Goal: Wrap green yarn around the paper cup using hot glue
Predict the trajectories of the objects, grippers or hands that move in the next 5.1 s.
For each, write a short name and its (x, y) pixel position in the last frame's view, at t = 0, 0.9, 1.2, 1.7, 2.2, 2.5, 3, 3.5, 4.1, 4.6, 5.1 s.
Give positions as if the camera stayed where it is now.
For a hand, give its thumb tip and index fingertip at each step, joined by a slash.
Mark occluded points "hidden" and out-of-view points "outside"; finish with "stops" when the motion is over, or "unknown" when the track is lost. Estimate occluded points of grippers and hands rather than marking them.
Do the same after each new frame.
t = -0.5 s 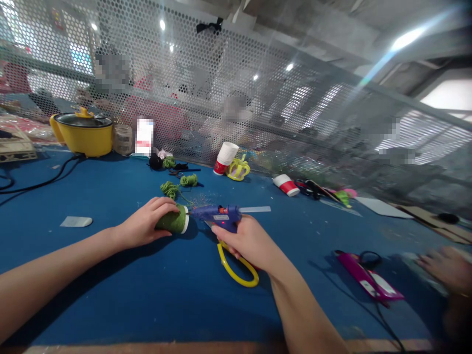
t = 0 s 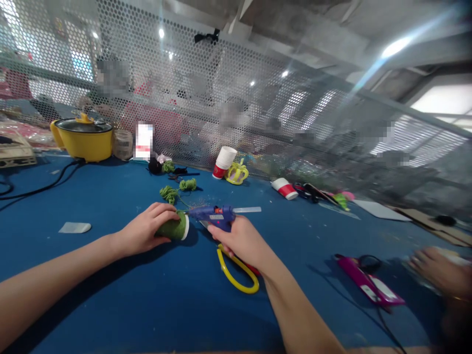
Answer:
paper cup wrapped in green yarn: (174, 226) (172, 223) (172, 222) (172, 221) (174, 224) (175, 225) (173, 222) (175, 225) (179, 231) (180, 234) (178, 236)
blue-purple hot glue gun: (215, 215) (218, 223) (218, 225) (217, 225) (220, 220) (217, 217) (231, 203) (228, 207) (231, 212) (231, 212) hidden
left hand: (170, 236)/(179, 220) (171, 234)/(177, 216) (172, 233)/(176, 214) (172, 232)/(176, 213) (170, 234)/(179, 218) (172, 235)/(180, 220) (170, 233)/(177, 217) (171, 235)/(180, 218) (174, 241)/(185, 225) (174, 245)/(186, 229) (176, 249)/(183, 226)
right hand: (210, 227)/(218, 238) (212, 232)/(221, 244) (212, 236)/(220, 247) (213, 236)/(218, 246) (212, 230)/(225, 245) (210, 227)/(223, 242) (222, 212)/(227, 213) (227, 206)/(233, 216) (186, 197)/(175, 219) (184, 211)/(187, 211) (198, 200)/(201, 205)

